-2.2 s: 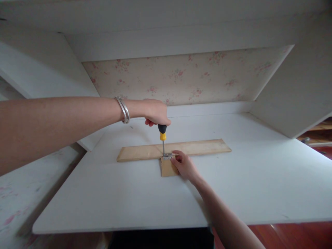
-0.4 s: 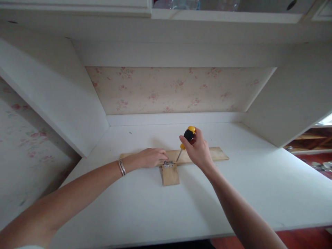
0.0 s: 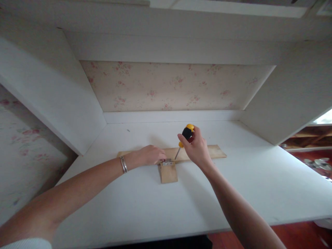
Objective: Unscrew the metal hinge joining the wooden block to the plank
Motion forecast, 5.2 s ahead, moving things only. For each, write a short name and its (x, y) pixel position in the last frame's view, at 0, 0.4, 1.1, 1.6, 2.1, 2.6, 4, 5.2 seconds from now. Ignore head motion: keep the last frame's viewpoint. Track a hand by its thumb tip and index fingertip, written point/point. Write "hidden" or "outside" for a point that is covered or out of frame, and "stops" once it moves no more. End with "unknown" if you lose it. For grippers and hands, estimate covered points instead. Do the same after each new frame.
yellow and black screwdriver: (182, 143) (181, 143) (181, 143) (181, 142) (179, 141) (173, 143) (169, 142) (164, 143)
left hand: (160, 160)/(164, 163) (164, 159)/(161, 162) (163, 160)/(164, 162) (166, 153)/(162, 157) (136, 138)/(133, 141) (123, 140)/(120, 142) (163, 167)/(162, 172) (159, 167)/(157, 171)
right hand: (180, 136)/(187, 130) (179, 135)/(185, 129) (179, 135)/(185, 129) (178, 135)/(185, 129) (177, 134)/(183, 128) (171, 137)/(177, 129) (168, 137)/(173, 136) (159, 137)/(172, 135)

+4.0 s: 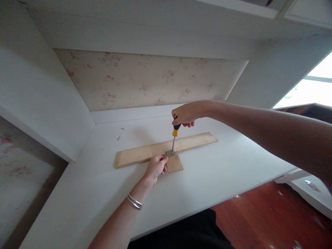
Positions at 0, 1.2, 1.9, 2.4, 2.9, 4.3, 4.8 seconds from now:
small metal screw: (172, 152) (167, 153) stops
right hand: (174, 127)/(179, 125) (166, 128)/(176, 125) (164, 126)/(178, 125) (167, 133)/(169, 127) (167, 130)/(174, 126) (172, 135)/(166, 125) (166, 128)/(176, 125)

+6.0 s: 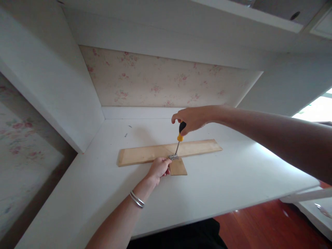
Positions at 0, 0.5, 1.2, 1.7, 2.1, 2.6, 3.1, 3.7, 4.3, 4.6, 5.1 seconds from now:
right hand: (181, 136)/(175, 124) (179, 134)/(176, 124) (183, 136)/(179, 128) (181, 135)/(183, 128) (178, 133)/(180, 126) (179, 130)/(186, 127) (181, 135)/(178, 125) (179, 129)/(189, 126) (180, 130)/(187, 126) (183, 134)/(183, 127) (184, 131)/(187, 127)

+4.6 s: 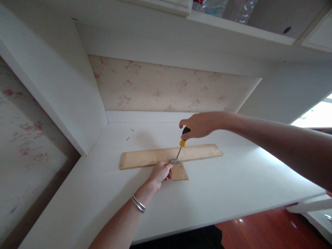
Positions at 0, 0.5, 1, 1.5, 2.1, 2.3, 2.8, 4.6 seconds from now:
yellow and black screwdriver: (183, 142) (182, 143) (182, 142) (183, 142) (185, 144) (184, 142) (183, 142) (197, 151)
right hand: (184, 138)/(184, 131) (185, 136)/(188, 132) (182, 140)/(184, 134) (184, 138)/(186, 134) (184, 136)/(185, 132) (189, 141)/(179, 131) (183, 136)/(181, 131) (207, 157)/(204, 155)

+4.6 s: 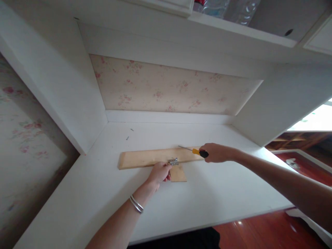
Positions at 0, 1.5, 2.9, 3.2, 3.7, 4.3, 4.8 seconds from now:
yellow and black screwdriver: (196, 151) (168, 147) (173, 148) (175, 149) (174, 150) (164, 142) (136, 135)
small metal hinge: (173, 161) (172, 159) (175, 160) (175, 160) (175, 162) (174, 164) (167, 166)
left hand: (172, 167)/(172, 172) (171, 166)/(171, 170) (172, 163)/(173, 168) (173, 166)/(175, 166) (174, 163)/(174, 167) (171, 162)/(171, 167) (170, 166)/(170, 162)
right hand: (206, 159)/(203, 156) (177, 154)/(175, 151) (180, 158)/(178, 157) (182, 161)/(180, 157) (179, 162)/(178, 158) (166, 152)/(167, 149) (139, 144)/(139, 141)

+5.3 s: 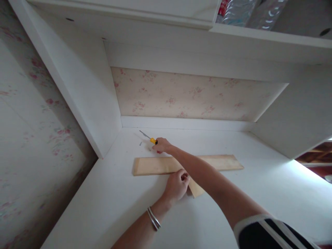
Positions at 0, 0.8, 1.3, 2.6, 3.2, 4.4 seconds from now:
yellow and black screwdriver: (153, 140) (231, 156) (212, 154) (208, 154) stops
small metal hinge: (185, 173) (190, 170) (190, 169) (192, 170) stops
small wooden block: (196, 188) (195, 182) (194, 180) (194, 181) stops
left hand: (189, 178)/(191, 177) (189, 174)/(187, 170) stops
right hand: (153, 149)/(155, 146) (255, 148)/(245, 149) (212, 141)/(214, 140) (207, 146)/(207, 145) (211, 148)/(209, 142) (208, 145)/(212, 138)

